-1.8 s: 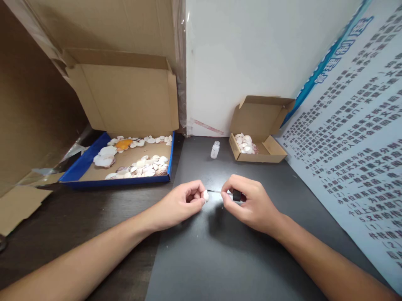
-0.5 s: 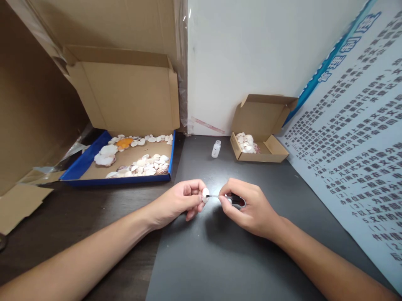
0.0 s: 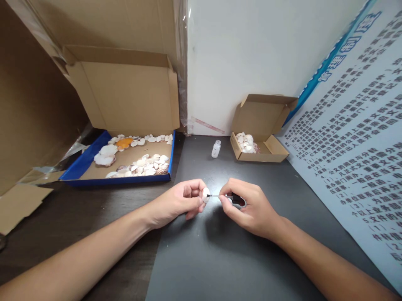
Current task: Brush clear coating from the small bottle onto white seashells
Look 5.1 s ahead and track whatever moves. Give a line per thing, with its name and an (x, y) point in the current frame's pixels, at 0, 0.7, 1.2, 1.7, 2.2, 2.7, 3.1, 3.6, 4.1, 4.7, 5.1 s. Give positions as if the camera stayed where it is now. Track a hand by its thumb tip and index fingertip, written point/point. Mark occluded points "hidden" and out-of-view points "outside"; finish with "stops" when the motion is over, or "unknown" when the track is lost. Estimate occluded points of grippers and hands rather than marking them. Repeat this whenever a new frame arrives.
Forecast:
left hand: (211, 202)/(203, 201) (213, 203)/(204, 200) (214, 206)/(204, 200) (204, 204)/(204, 199) (202, 204)/(203, 200) (210, 194)/(204, 199) (210, 195)/(204, 198) (211, 193)/(203, 195) (214, 195)/(204, 197) stops

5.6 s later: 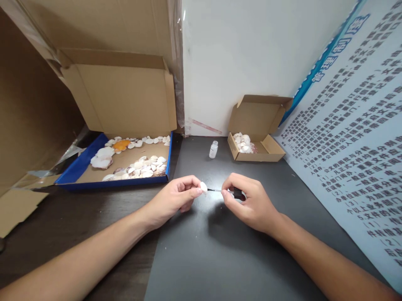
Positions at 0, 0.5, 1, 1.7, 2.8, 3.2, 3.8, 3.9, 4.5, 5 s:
right hand: (224, 193)/(226, 199) (220, 196)/(221, 202) (220, 194)/(223, 203) (222, 193)/(229, 207) (220, 195)/(222, 203) (218, 197)/(221, 206) (218, 194)/(221, 201) (217, 194)/(220, 201) (219, 193)/(220, 200) (221, 191)/(223, 197)

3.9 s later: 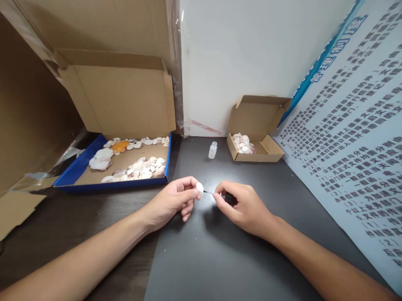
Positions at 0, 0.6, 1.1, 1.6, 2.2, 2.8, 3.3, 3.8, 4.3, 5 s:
left hand: (206, 191)/(200, 192) (208, 194)/(200, 198) (209, 196)/(201, 200) (209, 195)/(201, 199) stops

